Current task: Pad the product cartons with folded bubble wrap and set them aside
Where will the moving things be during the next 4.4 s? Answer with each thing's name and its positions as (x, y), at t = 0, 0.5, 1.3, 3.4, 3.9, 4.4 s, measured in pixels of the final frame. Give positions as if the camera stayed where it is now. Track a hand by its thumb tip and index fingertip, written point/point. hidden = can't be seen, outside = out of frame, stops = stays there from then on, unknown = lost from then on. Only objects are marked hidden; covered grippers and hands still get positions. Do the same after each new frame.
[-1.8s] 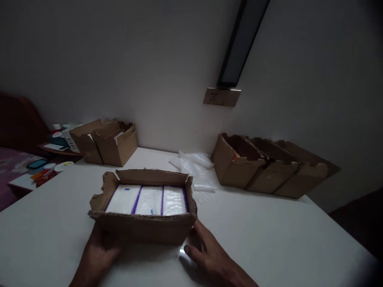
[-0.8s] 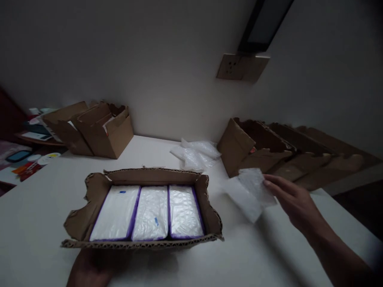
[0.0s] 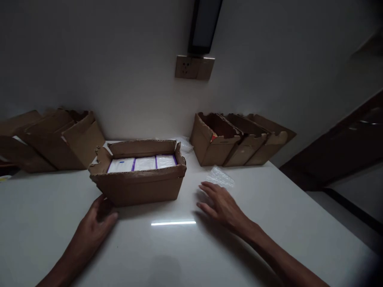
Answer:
cardboard carton of tissue packs: (141, 174) (141, 174) (141, 174) (141, 174) (151, 168) (155, 160)
bubble wrap sheet: (220, 178) (208, 241) (165, 250) (152, 159) outside outside
left hand: (118, 207)/(111, 191) (165, 278)/(161, 230) (125, 258)/(132, 235) (116, 155)/(109, 167) (127, 186)/(123, 166) (120, 190)/(110, 164)
right hand: (198, 202)/(196, 188) (223, 251)/(218, 260) (208, 235)/(205, 229) unknown

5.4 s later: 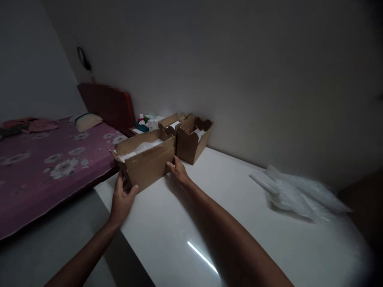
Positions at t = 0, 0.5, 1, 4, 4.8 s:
cardboard carton of tissue packs: (146, 159) (151, 153) (158, 161) stops
cardboard carton of red snack bags: outside outside outside (242, 241) (309, 286)
left hand: (138, 182)/(125, 167) (147, 175)/(134, 161) (165, 222)/(153, 199) (216, 269)/(206, 248) (232, 283)/(221, 256)
right hand: (168, 163)/(169, 156) (169, 166)/(172, 156) (285, 210)/(280, 197) unknown

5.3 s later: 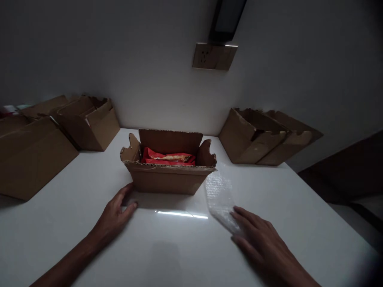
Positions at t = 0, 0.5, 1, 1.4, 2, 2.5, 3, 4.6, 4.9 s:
cardboard carton of red snack bags: (169, 163) (169, 163) (169, 163) (169, 163) (169, 163) (169, 163) (169, 163) (178, 166) (177, 163)
bubble wrap sheet: (221, 201) (222, 266) (186, 259) (190, 274) (168, 281) (163, 282) (155, 269) (186, 138) (164, 149)
left hand: (135, 199)/(136, 183) (175, 281)/(192, 251) (173, 258)/(170, 223) outside outside outside (146, 282)/(155, 266) (135, 180)/(148, 179) (133, 179)/(145, 172)
right hand: (234, 237)/(228, 212) outside (254, 246)/(246, 237) (206, 242)/(197, 232) (185, 263)/(184, 223) outside/(187, 251) (183, 286)/(176, 266) (195, 140)/(192, 138) (175, 148)/(170, 148)

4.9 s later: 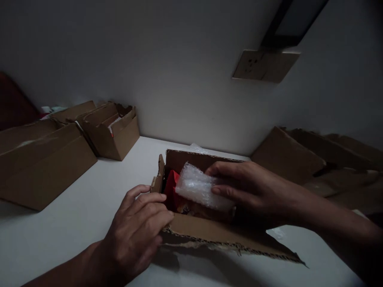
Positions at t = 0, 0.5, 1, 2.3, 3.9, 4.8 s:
cardboard carton of red snack bags: (215, 206) (212, 204) (212, 204) (212, 207) (215, 212) (181, 219)
bubble wrap sheet: (203, 190) (204, 202) (217, 166) (199, 183) (69, 152) (69, 152)
left hand: (155, 223)/(173, 218) (156, 218)/(174, 210) (154, 221)/(172, 211) (153, 217)/(164, 215) (143, 216)/(132, 190) (127, 272)/(113, 209)
right hand: (215, 185)/(206, 180) (215, 195)/(216, 204) (232, 165)/(233, 170) (194, 174)/(196, 179) (328, 207)/(291, 185) (213, 246)/(214, 242)

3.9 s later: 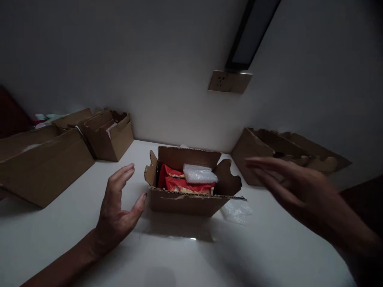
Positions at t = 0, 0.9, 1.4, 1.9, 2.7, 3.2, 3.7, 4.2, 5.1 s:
cardboard carton of red snack bags: (191, 183) (169, 195) (79, 167) (68, 170) stops
cardboard carton of blue and white snack bags: (260, 151) (260, 151) (260, 151) (260, 151) (260, 151) (260, 151) (260, 151) (264, 160) (165, 159)
bubble wrap sheet: hidden hidden hidden hidden hidden hidden hidden (217, 173) (149, 213)
bubble wrap sheet: hidden hidden (183, 159) (183, 159) (183, 159) (191, 160) (210, 173) (237, 191) (211, 189)
left hand: (141, 193)/(134, 170) (132, 229)/(117, 192) (61, 215)/(46, 198) (67, 212)/(54, 199) (175, 235)/(175, 239) (171, 212)/(174, 211) (174, 218)/(177, 220) (174, 213)/(176, 217) (139, 201)/(136, 186)
right hand: (253, 171)/(240, 163) (194, 213)/(196, 214) (109, 168)/(110, 161) unknown

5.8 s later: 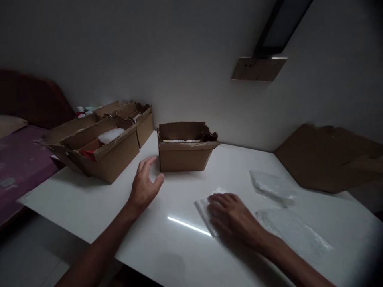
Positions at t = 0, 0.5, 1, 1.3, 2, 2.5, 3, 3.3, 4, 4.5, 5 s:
cardboard carton of blue and white snack bags: (186, 147) (179, 154) (195, 220) (185, 196) (178, 167) stops
bubble wrap sheet: (211, 210) (244, 216) (244, 216) (244, 216) (244, 216) (244, 216) (246, 275) (226, 251) (231, 254) (221, 263) (210, 266)
bubble wrap sheet: (272, 187) (272, 187) (272, 187) (272, 187) (272, 187) (272, 187) (272, 187) (272, 187) (271, 183) (310, 177) (283, 254)
bubble wrap sheet: (293, 231) (293, 231) (293, 231) (293, 231) (293, 231) (293, 231) (293, 231) (292, 238) (325, 256) (325, 256) hidden
left hand: (161, 173)/(158, 158) (162, 163)/(157, 151) (146, 233)/(146, 220) (156, 217)/(147, 199) (166, 229)/(164, 213) (178, 220)/(176, 200) (183, 255)/(201, 243) (182, 242)/(191, 242) (189, 269)/(203, 271) (185, 269)/(199, 274) (180, 270)/(192, 276)
right hand: (213, 217)/(207, 209) (196, 176)/(194, 166) (222, 271)/(218, 259) (210, 237)/(209, 217) (280, 239)/(275, 222) (243, 214)/(231, 209) outside/(207, 274) (300, 241)/(289, 230) (281, 175)/(278, 175) outside/(376, 158) outside

